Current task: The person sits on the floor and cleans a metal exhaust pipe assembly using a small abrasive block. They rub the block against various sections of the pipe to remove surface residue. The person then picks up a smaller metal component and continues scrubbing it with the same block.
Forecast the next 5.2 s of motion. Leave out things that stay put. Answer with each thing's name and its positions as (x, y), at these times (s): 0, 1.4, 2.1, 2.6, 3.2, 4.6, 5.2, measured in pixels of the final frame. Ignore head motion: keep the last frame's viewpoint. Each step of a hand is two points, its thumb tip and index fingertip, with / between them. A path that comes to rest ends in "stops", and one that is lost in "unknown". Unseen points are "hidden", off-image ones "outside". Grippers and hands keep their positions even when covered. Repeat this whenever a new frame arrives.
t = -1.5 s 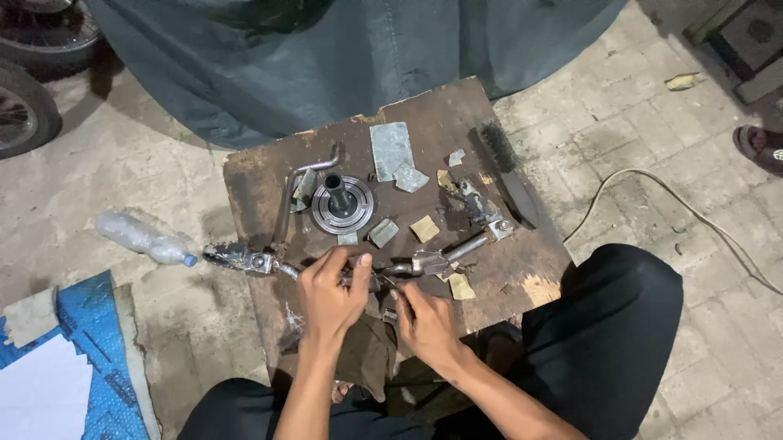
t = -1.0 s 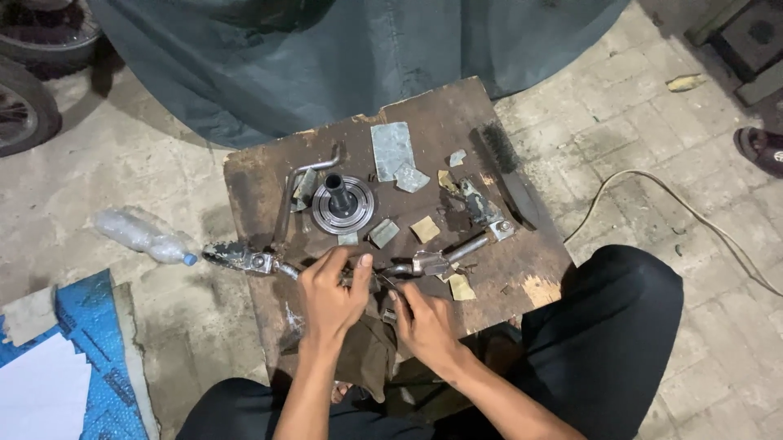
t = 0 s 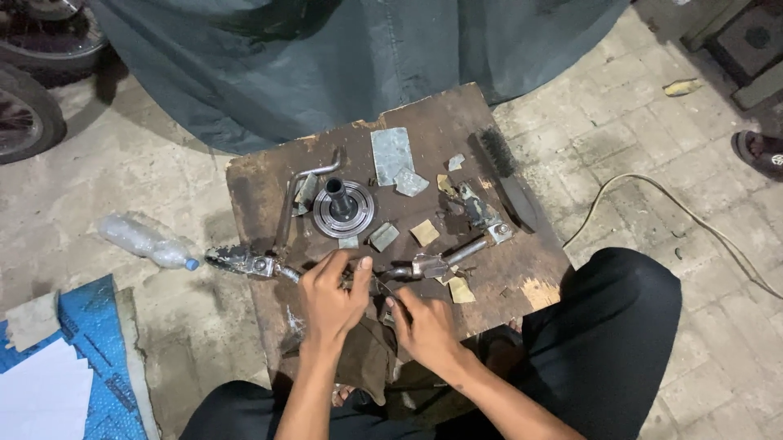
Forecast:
bent metal pipe assembly with brackets: (389, 274) (387, 274) (388, 275) (387, 276) (387, 276) (374, 278) (360, 281)
small flat gray scraping tool: (387, 290) (388, 290) (393, 292) hidden hidden (392, 312) hidden
left hand: (365, 260)/(357, 262) (366, 262)/(358, 258) (365, 263)/(356, 264) (365, 267)/(357, 262) (364, 265)/(357, 258) (342, 246)/(342, 262) (325, 251)/(323, 258)
right hand: (396, 304)/(392, 297) (397, 307)/(391, 303) (400, 304)/(394, 303) (412, 306)/(406, 295) (410, 311)/(393, 294) (399, 319)/(395, 309) (383, 315)/(369, 291)

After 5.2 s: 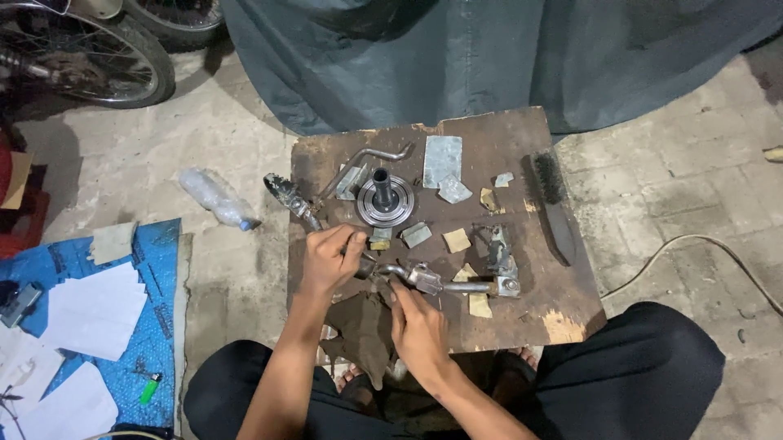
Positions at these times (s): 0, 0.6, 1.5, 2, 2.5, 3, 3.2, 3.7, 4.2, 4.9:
left hand: (363, 233)/(359, 239) (353, 278)/(338, 231) (376, 290)/(337, 235) (378, 293)/(338, 235) (378, 294)/(339, 236) (378, 294)/(339, 238) (376, 292)/(339, 239) (378, 296)/(341, 237) stops
right hand: (401, 307)/(394, 281) (399, 308)/(392, 280) (388, 305)/(385, 289) stops

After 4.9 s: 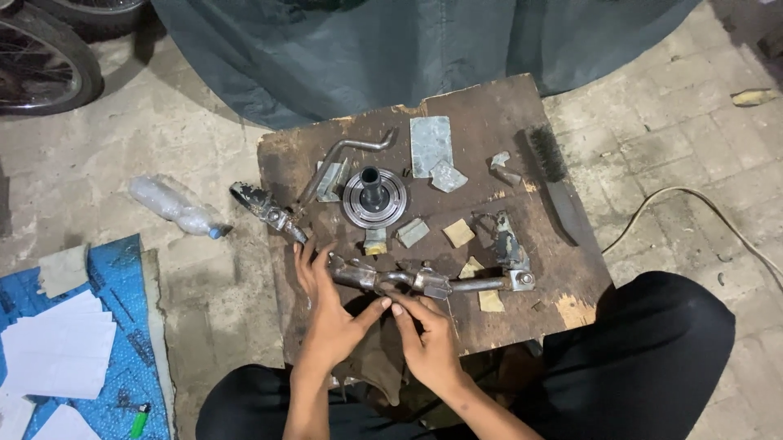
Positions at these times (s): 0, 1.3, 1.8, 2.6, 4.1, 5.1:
right hand: (396, 312)/(388, 295) (397, 309)/(389, 291) (400, 299)/(389, 293) (393, 307)/(387, 292) (397, 302)/(386, 297) (400, 295)/(395, 315)

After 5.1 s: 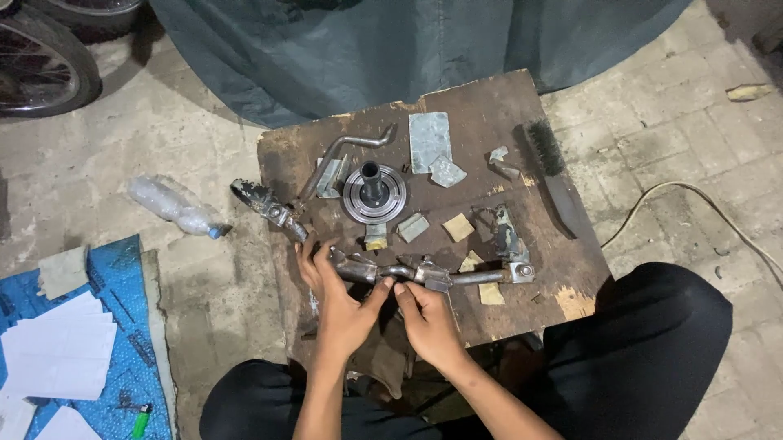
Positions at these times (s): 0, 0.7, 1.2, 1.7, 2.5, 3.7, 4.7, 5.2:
left hand: (388, 282)/(334, 241) (386, 282)/(334, 241) (383, 281)/(334, 238) (384, 282)/(336, 238) (385, 283)/(340, 238) (380, 283)/(337, 241) (368, 277)/(340, 233) (354, 277)/(337, 237)
right hand: (400, 291)/(396, 311) (398, 291)/(388, 299) (399, 290)/(393, 306) (396, 292)/(386, 297) (398, 289)/(390, 300) (398, 295)/(389, 300) (397, 287)/(394, 305) (394, 291)/(389, 299)

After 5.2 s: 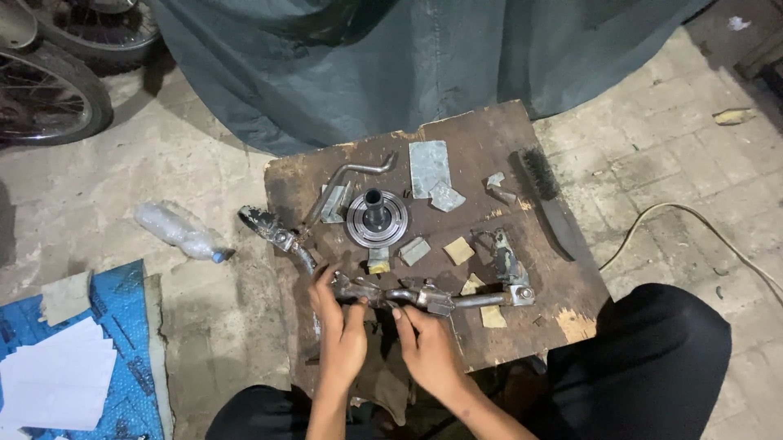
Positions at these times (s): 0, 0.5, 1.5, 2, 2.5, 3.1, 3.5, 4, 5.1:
right hand: (398, 318)/(394, 327) (396, 328)/(396, 328) (398, 326)/(389, 312) stops

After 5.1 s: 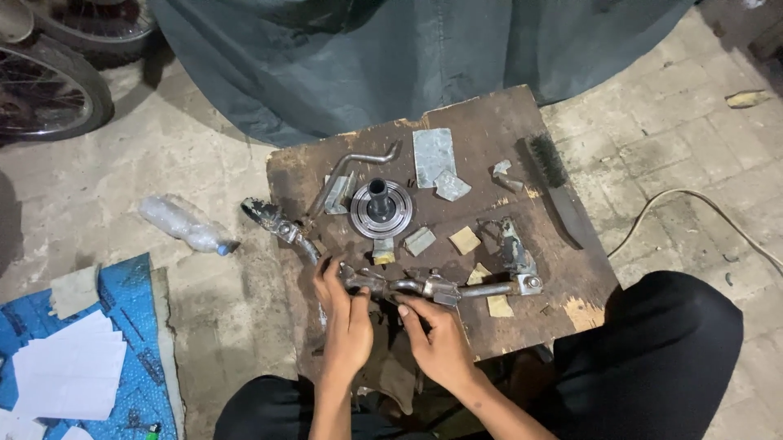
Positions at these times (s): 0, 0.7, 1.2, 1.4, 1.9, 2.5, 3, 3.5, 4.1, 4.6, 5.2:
bent metal pipe assembly with brackets: (401, 284) (401, 284) (402, 285) (403, 285) (402, 285) (403, 280) (402, 279) (400, 278) (404, 277) (407, 272) (430, 279)
small flat gray scraping tool: (396, 302) (396, 303) (401, 302) (402, 300) (401, 299) (403, 296) (403, 298) (479, 296) (528, 286) (561, 256) (567, 236)
left hand: (362, 294)/(345, 257) (362, 294)/(346, 257) (363, 293)/(346, 259) (362, 294)/(345, 258) (363, 294)/(344, 259) (365, 292)/(346, 256) (362, 290)/(346, 255) (371, 279)/(346, 251) (377, 276)/(344, 249) (393, 281)/(341, 245) (527, 274)/(506, 233)
right hand: (404, 314)/(396, 300) (405, 313)/(397, 302) (408, 309)/(395, 312) (408, 311)/(402, 304) (406, 311)/(400, 299) (410, 308)/(405, 298) (414, 311)/(409, 309) (462, 297)/(455, 283) (515, 287)/(516, 282) (550, 262)/(543, 257) (560, 241)/(561, 235)

